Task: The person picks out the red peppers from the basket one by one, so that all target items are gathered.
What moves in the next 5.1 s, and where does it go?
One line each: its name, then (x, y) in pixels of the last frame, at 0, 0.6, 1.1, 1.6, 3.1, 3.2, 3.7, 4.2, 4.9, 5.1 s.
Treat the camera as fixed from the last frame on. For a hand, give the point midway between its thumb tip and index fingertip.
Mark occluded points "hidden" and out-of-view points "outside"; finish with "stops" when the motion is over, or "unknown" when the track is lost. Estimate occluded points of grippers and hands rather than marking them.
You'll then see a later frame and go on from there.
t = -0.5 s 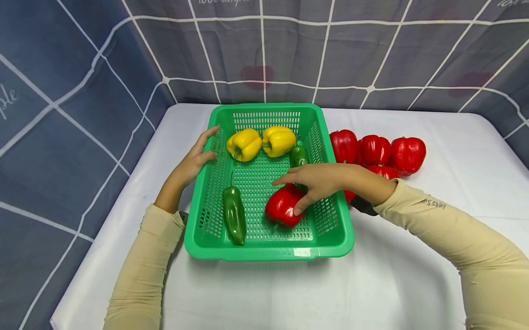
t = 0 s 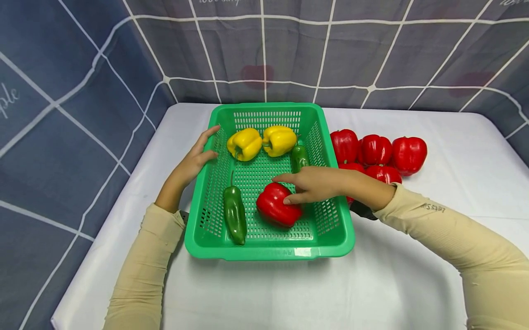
red bell pepper: (279, 205) (277, 213) (274, 220) (272, 221) (279, 197) (283, 193) (325, 171) (355, 169) (431, 172) (436, 178)
right hand: (278, 195) (279, 209) (274, 219) (273, 222) (278, 199) (283, 194) (330, 173) (362, 172) (436, 177) (441, 182)

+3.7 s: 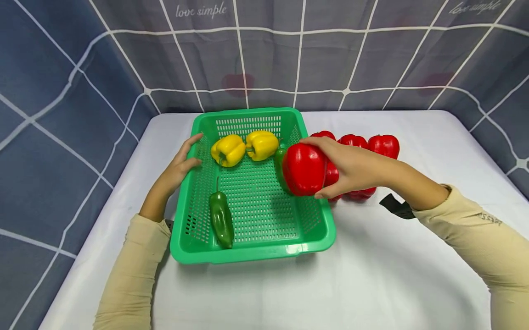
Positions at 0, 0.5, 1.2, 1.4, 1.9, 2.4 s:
red bell pepper: (304, 170) (332, 166) (403, 166) (407, 171) (399, 183) (396, 185)
right hand: (309, 171) (338, 169) (406, 169) (412, 174) (402, 186) (398, 187)

